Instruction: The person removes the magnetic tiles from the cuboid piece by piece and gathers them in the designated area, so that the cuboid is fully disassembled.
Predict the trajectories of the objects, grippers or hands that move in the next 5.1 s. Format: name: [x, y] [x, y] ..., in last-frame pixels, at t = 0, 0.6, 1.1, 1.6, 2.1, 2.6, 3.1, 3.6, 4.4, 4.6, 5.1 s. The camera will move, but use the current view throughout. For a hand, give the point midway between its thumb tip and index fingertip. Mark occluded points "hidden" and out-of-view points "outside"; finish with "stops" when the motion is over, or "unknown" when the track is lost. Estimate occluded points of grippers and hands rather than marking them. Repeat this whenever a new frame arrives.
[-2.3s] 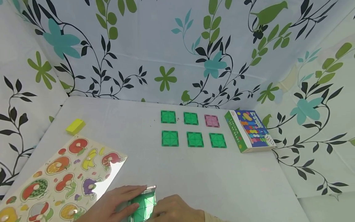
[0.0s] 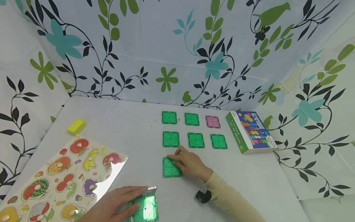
pink square magnetic tile: [149, 189] [149, 189] [149, 189] [143, 193] [143, 192] [144, 189] [158, 177] [199, 162] [201, 167] stops
left hand: [141, 196] [142, 197] [140, 192] [135, 202] stops
right hand: [167, 159] [166, 169] [152, 185] [140, 193] [141, 190] [145, 186] [159, 173] [196, 155] [196, 159] stops

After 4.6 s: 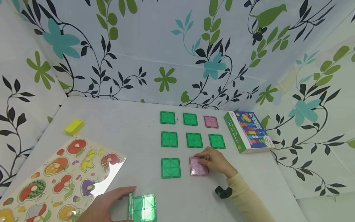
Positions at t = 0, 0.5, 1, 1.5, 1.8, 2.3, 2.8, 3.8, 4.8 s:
green square magnetic tile: [144, 208] [144, 208] [144, 208] [144, 208] [144, 208] [143, 209] [144, 210] [183, 173] [224, 164]
right hand: [194, 159] [193, 161] [194, 167] [177, 172] [148, 200] [138, 211] [138, 212] [179, 174] [219, 165]

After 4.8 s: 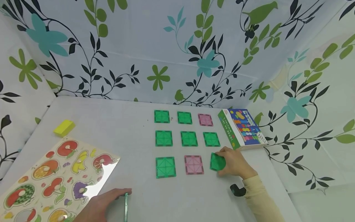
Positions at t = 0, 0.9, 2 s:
right hand: [214, 163] [205, 163] [130, 200]

